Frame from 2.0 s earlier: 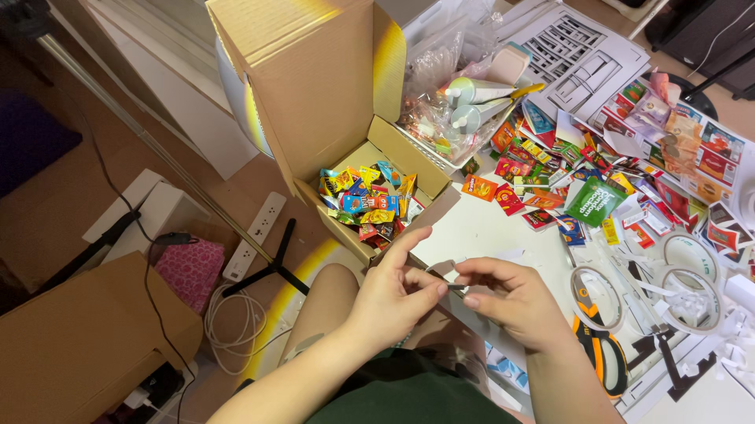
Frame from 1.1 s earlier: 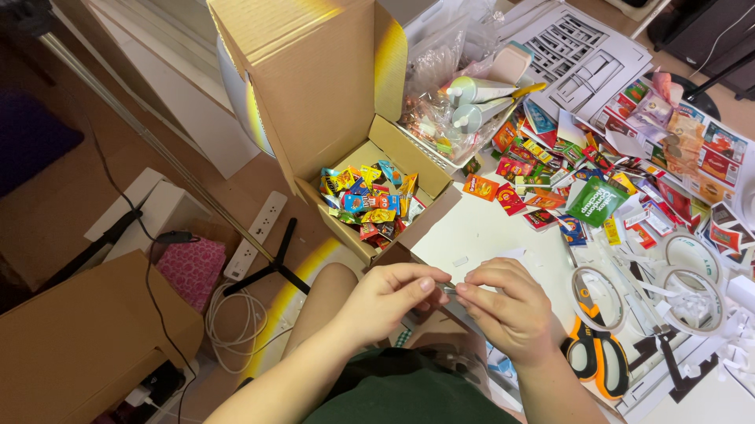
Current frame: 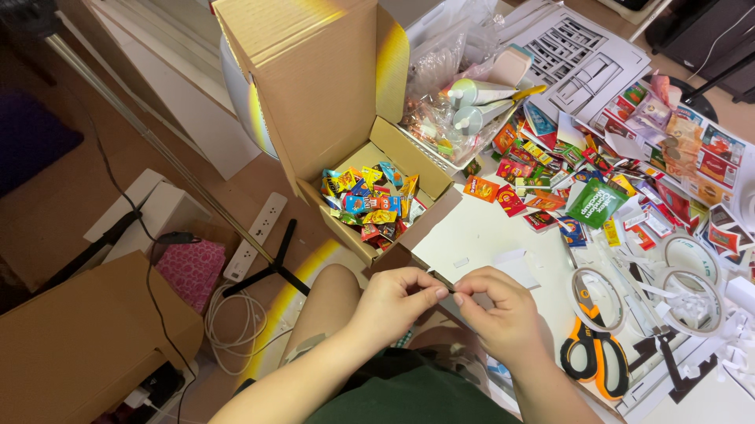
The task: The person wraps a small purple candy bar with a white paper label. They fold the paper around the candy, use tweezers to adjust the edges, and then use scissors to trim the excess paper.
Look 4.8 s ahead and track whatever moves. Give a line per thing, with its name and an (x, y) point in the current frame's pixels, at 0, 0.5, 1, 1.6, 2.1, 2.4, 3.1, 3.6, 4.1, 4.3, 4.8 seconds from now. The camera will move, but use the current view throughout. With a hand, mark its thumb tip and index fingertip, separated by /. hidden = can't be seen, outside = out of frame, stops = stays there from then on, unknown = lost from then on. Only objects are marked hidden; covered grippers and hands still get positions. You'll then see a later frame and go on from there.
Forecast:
small black strip: (442, 280) (515, 265) (493, 269) (479, 279) (475, 278) (475, 276) (474, 278) (473, 278) (476, 277) (481, 280) (504, 269)
purple and white paper wrapper: (514, 269) (514, 269) (471, 274) (474, 277) (474, 277) (474, 277) (474, 277) (474, 277) (474, 277) (479, 277) (504, 272)
left hand: (445, 291)/(442, 296) (447, 306)/(455, 291) (450, 330)/(470, 292) (452, 327)/(474, 294) (449, 321)/(471, 290) (447, 309)/(467, 283) (441, 304)/(466, 286) (447, 313)/(467, 292) (447, 314)/(467, 294) (447, 318)/(475, 293) (456, 315)/(475, 289)
right hand: (458, 294)/(457, 295) (527, 265)/(525, 266) (504, 268)/(501, 267) (490, 277)/(488, 284) (487, 274)/(484, 286) (487, 275)/(488, 284) (482, 270)/(492, 255) (472, 278)/(489, 252) (486, 265)/(494, 246) (479, 281)/(489, 256) (517, 268)/(521, 265)

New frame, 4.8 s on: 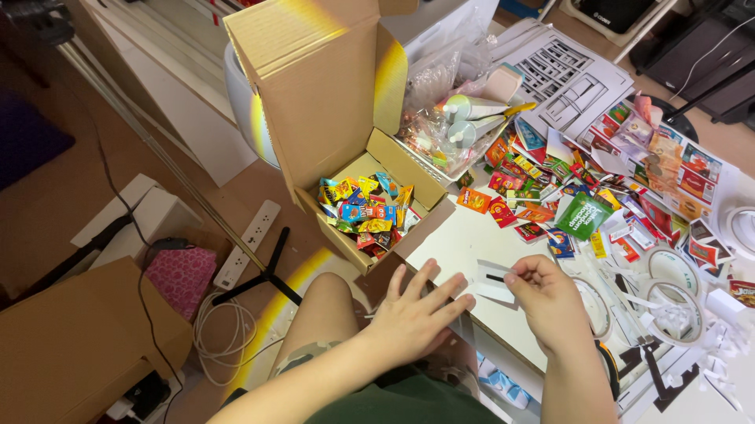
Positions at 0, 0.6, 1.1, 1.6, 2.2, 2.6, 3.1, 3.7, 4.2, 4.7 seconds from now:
small black strip: (495, 278) (485, 294) (455, 304) (450, 303) (445, 287) (444, 281) (448, 285) (444, 287) hidden hidden
purple and white paper wrapper: (495, 281) (485, 296) (454, 305) (449, 305) (447, 287) (444, 280) (447, 284) (444, 286) (437, 286) (434, 283)
left hand: (449, 323)/(467, 298) (456, 307)/(455, 277) (447, 304)/(450, 306) (444, 312)/(444, 317) (432, 299)/(432, 312) (431, 300)/(439, 307) (432, 305)/(436, 314) (431, 306)/(434, 319) (430, 307)/(420, 326) (430, 306)/(430, 321)
right hand: (508, 277)/(512, 275) (494, 281)/(499, 270) (466, 298)/(470, 275) (461, 301)/(465, 281) (465, 297)/(476, 271) (444, 306)/(444, 300) (445, 306)/(445, 304) (445, 308)/(443, 306) (449, 305)/(445, 308) (442, 304)/(441, 302)

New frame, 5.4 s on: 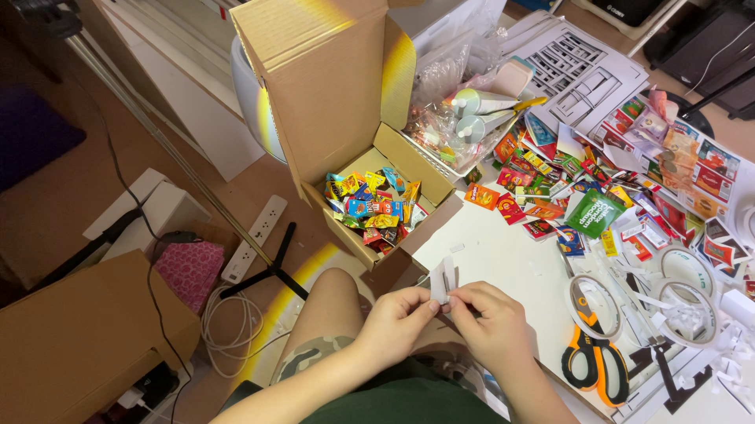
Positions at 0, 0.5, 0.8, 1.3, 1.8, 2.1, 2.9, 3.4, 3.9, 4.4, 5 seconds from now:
small black strip: (446, 281) (442, 276) (444, 279) (441, 282) (438, 298) (435, 308) hidden hidden hidden hidden hidden
purple and white paper wrapper: (444, 281) (442, 276) (444, 278) (441, 282) (433, 296) stops
left hand: (437, 303)/(446, 309) (425, 292)/(432, 305) (431, 294)/(437, 305) (418, 293)/(431, 272) (421, 291)/(433, 290) (424, 297)/(437, 297) (429, 297)/(441, 292) (430, 302)/(441, 301) (431, 300)/(444, 297) (437, 302)/(449, 301) (434, 304)/(449, 304)
right hand: (454, 298)/(446, 303) (561, 271)/(597, 239) (465, 294)/(477, 253) (463, 297)/(467, 269) (441, 292)/(443, 285) (436, 288)/(436, 285) (439, 293)/(436, 291) (440, 296)/(437, 295) (441, 294)/(439, 292) (446, 296)/(447, 300) (446, 296)/(446, 300)

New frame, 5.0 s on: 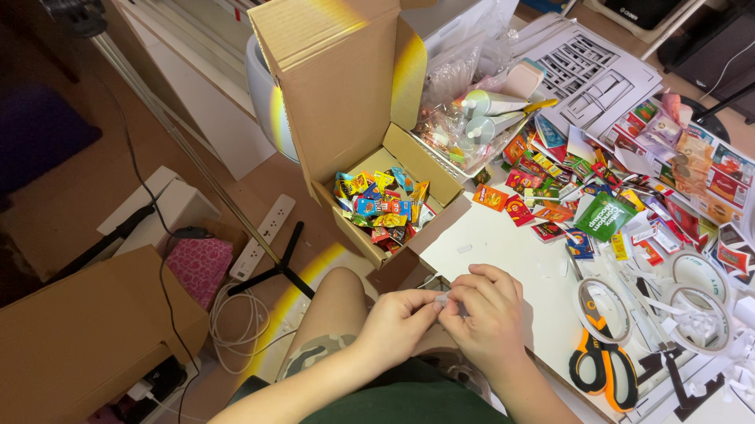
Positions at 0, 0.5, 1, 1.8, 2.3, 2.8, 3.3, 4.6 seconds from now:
small black strip: hidden (452, 312) (447, 314) (440, 318) (436, 317) (433, 315) stops
purple and white paper wrapper: (442, 302) (449, 311) (438, 302) (437, 313) (434, 311) (430, 310) (435, 307) (433, 313)
left hand: (442, 303)/(456, 304) (438, 302)/(449, 306) (433, 299)/(446, 295) (432, 306)/(432, 320) (431, 304)/(437, 314) (422, 303)/(427, 317) (421, 298)/(430, 308) (428, 291)/(437, 300)
right hand: (454, 296)/(453, 299) (459, 294)/(457, 303) (443, 295)/(447, 293) (451, 302)/(446, 298) (443, 300)/(444, 300) (442, 299)/(440, 298) (435, 302)/(443, 295) (465, 312)/(455, 290)

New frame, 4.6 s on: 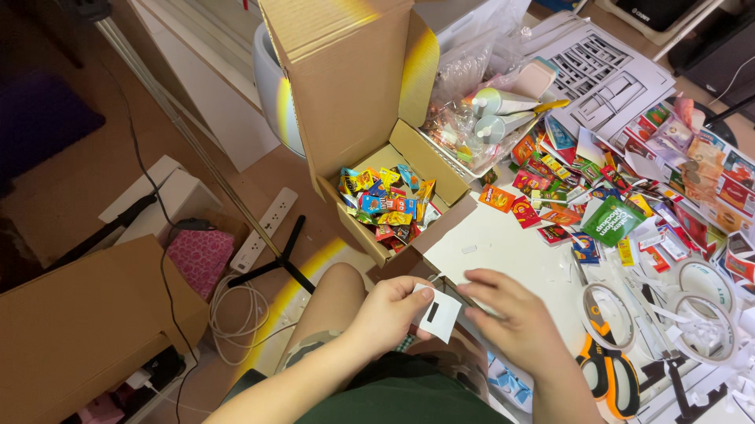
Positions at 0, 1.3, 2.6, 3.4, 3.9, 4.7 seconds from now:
small black strip: (432, 312) hidden (438, 294) hidden hidden hidden
purple and white paper wrapper: (435, 312) (449, 295) (440, 296) (444, 290) (443, 285) (427, 291)
left hand: (432, 290)/(439, 299) (439, 299)/(448, 293) (427, 288)/(423, 295) (435, 298)/(436, 295) (435, 304)/(441, 299) (416, 307)/(424, 302)
right hand: (468, 312)/(459, 289) (448, 305)/(456, 299) (439, 308)/(443, 294) (452, 307)/(448, 301) (444, 300)/(444, 297) (432, 306)/(430, 307)

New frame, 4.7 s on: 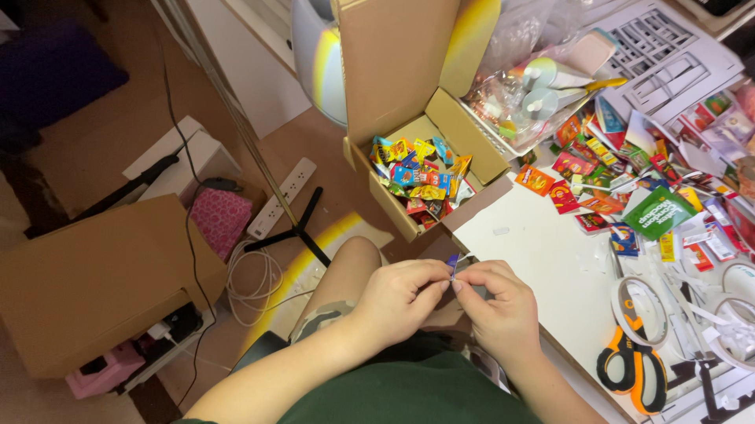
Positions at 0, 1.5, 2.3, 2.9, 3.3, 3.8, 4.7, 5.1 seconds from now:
purple and white paper wrapper: (454, 267) (438, 269) (436, 270) (434, 266) (434, 270) (433, 276) stops
left hand: (443, 282)/(451, 278) (415, 264)/(418, 263) (422, 265)/(419, 272) (427, 265)/(424, 268) (423, 262)/(429, 266) (423, 262)/(427, 272) (415, 260)/(414, 266) (416, 270)/(421, 260)
right hand: (458, 283)/(455, 284) (648, 253)/(700, 236) (447, 275)/(450, 261) (446, 270)/(440, 261) (446, 274)/(437, 265) (447, 280)/(437, 273) (445, 280)/(447, 261) (444, 282)/(454, 255)

